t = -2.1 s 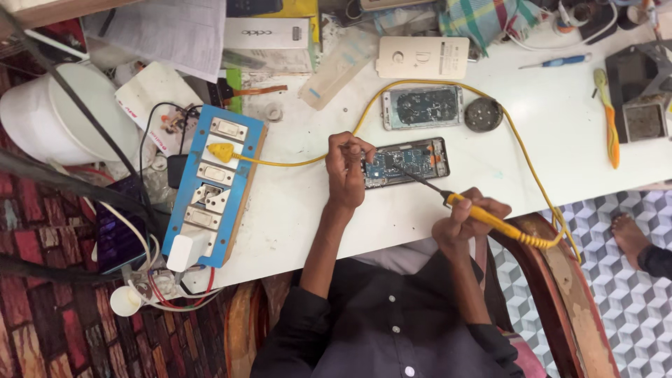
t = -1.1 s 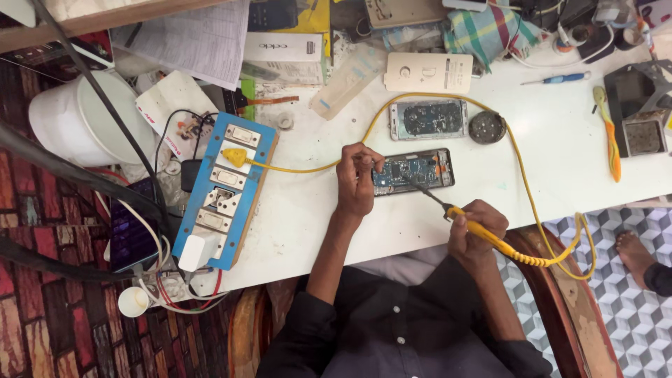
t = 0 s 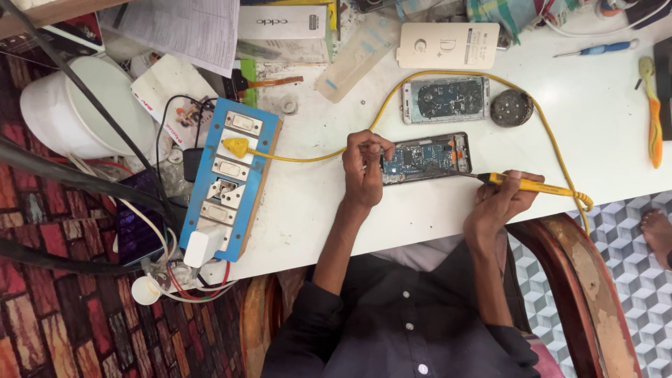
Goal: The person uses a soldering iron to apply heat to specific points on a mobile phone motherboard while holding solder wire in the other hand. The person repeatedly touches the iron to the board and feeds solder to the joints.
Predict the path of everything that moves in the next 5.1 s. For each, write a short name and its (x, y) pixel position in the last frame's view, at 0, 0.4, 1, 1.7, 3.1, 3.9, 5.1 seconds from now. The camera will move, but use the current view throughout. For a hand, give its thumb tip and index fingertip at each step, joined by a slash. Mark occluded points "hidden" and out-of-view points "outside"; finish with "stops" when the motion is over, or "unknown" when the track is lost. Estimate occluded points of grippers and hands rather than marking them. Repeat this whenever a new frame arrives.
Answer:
yellow soldering iron: (512, 182) (512, 178) (507, 170) (510, 172) (502, 172) (505, 175) (513, 175)
right hand: (519, 172)/(517, 176) (515, 168)/(515, 173) (511, 158)/(505, 168) (516, 161)/(508, 170) (502, 164)/(494, 170) (507, 164)/(499, 171) (516, 164)/(507, 171)

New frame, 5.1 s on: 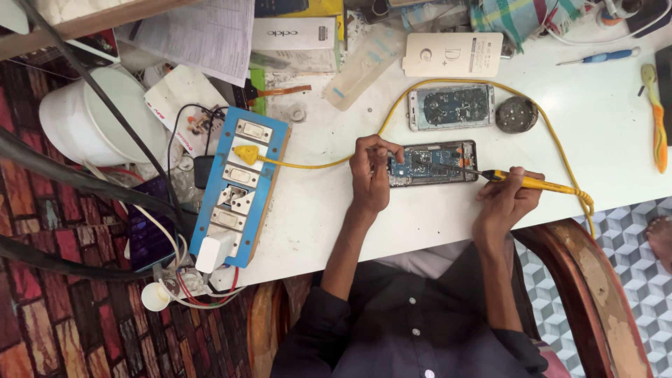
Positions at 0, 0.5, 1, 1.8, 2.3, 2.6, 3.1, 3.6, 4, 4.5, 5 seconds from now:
yellow soldering iron: (519, 181) (517, 181) (516, 183) (491, 170) (497, 165) (503, 162) (511, 167) (509, 165) (508, 163) (505, 165) (503, 170)
thin metal tweezers: (380, 154) (378, 156) (367, 155) (358, 153) (367, 149) (371, 148) (372, 154) (372, 148) (371, 137) (372, 141) (370, 145)
left hand: (383, 145)/(387, 145) (378, 148)/(381, 146) (354, 147)/(360, 144) (342, 142)/(349, 144) (348, 134)/(357, 135) (355, 133)/(364, 135) (356, 143)/(365, 142) (349, 138)/(356, 136) (363, 128)/(365, 122) (369, 133)/(370, 128) (365, 138)/(369, 131)
right hand: (521, 169)/(512, 176) (521, 170)/(515, 176) (515, 173)/(512, 178) (489, 163)/(485, 166) (494, 154)/(486, 157) (501, 155)/(493, 159) (514, 156)/(506, 163) (511, 157)/(506, 162) (506, 154)/(503, 157) (504, 154)/(502, 158) (502, 161)/(499, 164)

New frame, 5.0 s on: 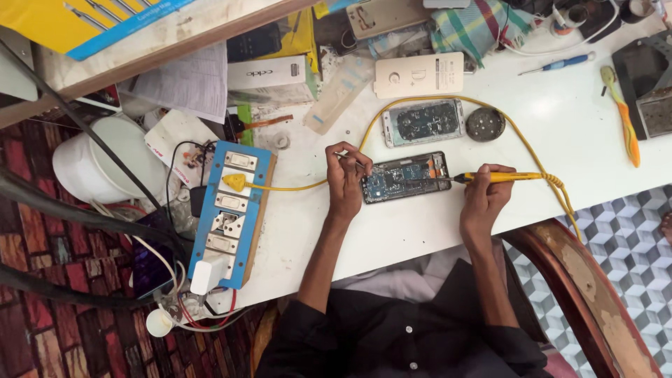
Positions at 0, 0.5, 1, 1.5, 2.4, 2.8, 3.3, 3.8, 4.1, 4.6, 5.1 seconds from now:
thin metal tweezers: (356, 164) (353, 158) (358, 159) (356, 162) (359, 161) (358, 156) (363, 155) (363, 152) (363, 154) stops
left hand: (350, 158)/(354, 151) (357, 158)/(362, 147) (359, 156)/(369, 154) (358, 158)/(366, 163) (362, 158)/(371, 163) (361, 155)/(371, 161) (370, 154)/(378, 152) (368, 153)/(377, 152) (369, 154)/(378, 154) stops

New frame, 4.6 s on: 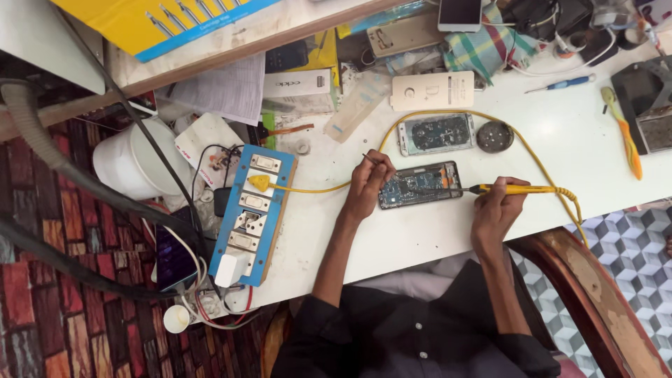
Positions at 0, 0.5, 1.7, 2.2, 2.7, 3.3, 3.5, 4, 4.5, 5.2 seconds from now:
yellow soldering iron: (502, 189) (498, 189) (503, 211) (502, 203) (500, 201) (495, 201) (493, 201) (494, 200) (497, 203) (501, 205)
left hand: (384, 165)/(388, 169) (386, 164)/(389, 169) (386, 167)/(390, 175) (387, 167)/(392, 170) (382, 167)/(388, 166) (378, 166)/(385, 165) (377, 163)/(383, 163) (378, 161)/(360, 129) (378, 165)/(365, 138) (381, 168)/(373, 147)
right hand: (500, 181)/(498, 183) (497, 179)/(493, 185) (503, 201)/(501, 203) (500, 193)/(497, 196) (497, 192)/(496, 195) (492, 194)/(489, 194) (491, 196)/(487, 197) (491, 194)/(489, 196) (494, 194)/(491, 195) (500, 196)/(495, 197)

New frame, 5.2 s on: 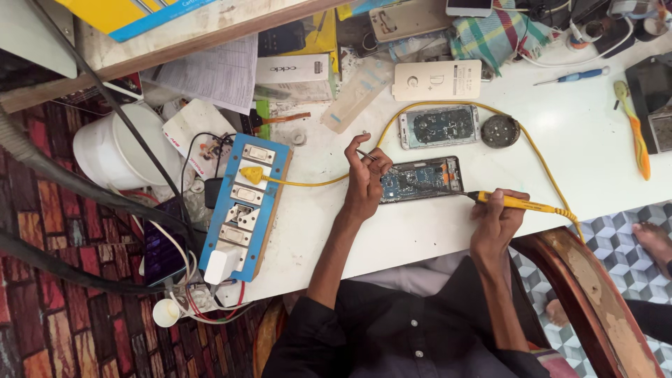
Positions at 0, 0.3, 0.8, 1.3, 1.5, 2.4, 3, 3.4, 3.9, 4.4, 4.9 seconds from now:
left hand: (380, 160)/(372, 137) (379, 158)/(373, 141) (380, 159)/(374, 147) stops
right hand: (501, 192)/(496, 193) (501, 191)/(498, 192) (503, 190)/(500, 192) (509, 190)/(505, 196) (507, 189)/(502, 193) (504, 182)/(497, 189) (515, 188)/(507, 195) (512, 186)/(505, 194) stops

